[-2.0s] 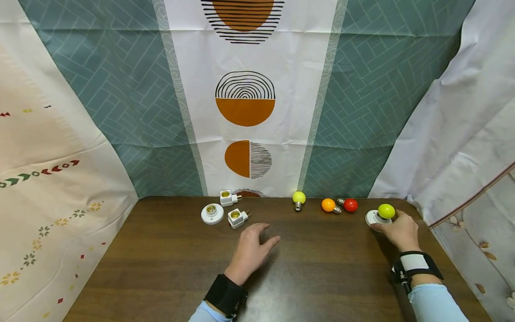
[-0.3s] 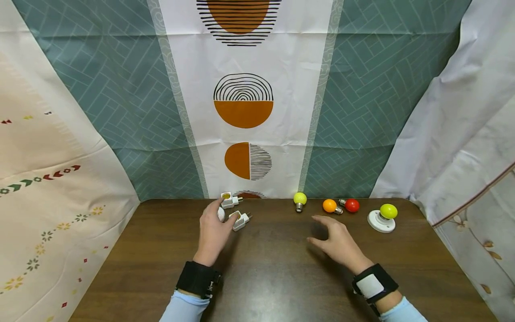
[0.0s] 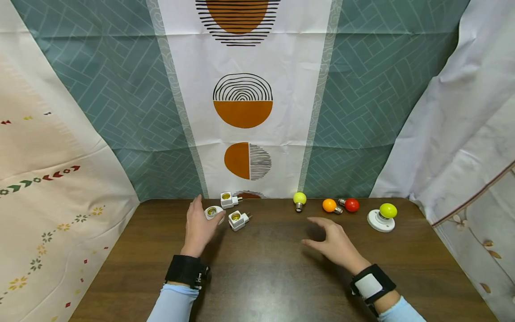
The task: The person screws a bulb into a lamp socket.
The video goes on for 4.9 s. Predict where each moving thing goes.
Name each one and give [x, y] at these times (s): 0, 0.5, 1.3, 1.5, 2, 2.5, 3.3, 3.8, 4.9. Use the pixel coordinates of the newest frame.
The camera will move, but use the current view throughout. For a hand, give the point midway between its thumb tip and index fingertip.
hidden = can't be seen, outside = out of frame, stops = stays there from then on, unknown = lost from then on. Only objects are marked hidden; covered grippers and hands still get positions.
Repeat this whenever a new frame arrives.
round white lamp socket: [213, 213] [214, 215] [217, 217] [217, 218] [213, 208] [241, 204] [286, 240] [286, 242] [283, 238]
orange light bulb: [330, 206] [330, 206] [330, 206] [330, 206] [330, 206] [330, 206] [330, 206] [327, 205] [323, 223]
left hand: [209, 204] [211, 214] [215, 220] [213, 221] [208, 211] [238, 205] [285, 242] [285, 244] [282, 239]
right hand: [303, 230] [308, 226] [309, 228] [309, 228] [312, 225] [323, 213] [327, 209] [322, 212] [319, 225]

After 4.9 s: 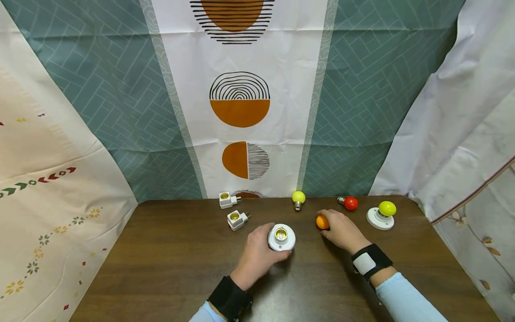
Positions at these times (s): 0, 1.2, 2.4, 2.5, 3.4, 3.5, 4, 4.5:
orange light bulb: [322, 222] [291, 229] [288, 228] stops
right hand: [318, 224] [287, 229] stops

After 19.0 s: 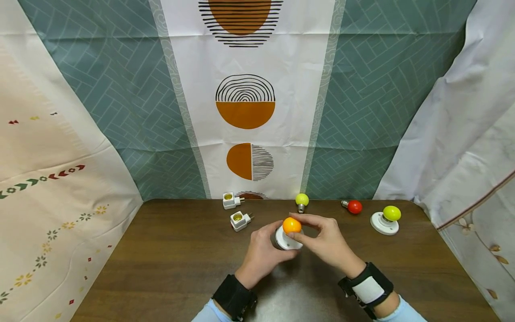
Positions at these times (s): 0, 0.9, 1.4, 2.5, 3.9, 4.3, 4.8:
right hand: [289, 226] [289, 226] [290, 225] [291, 227] [291, 225] [295, 222] [300, 226]

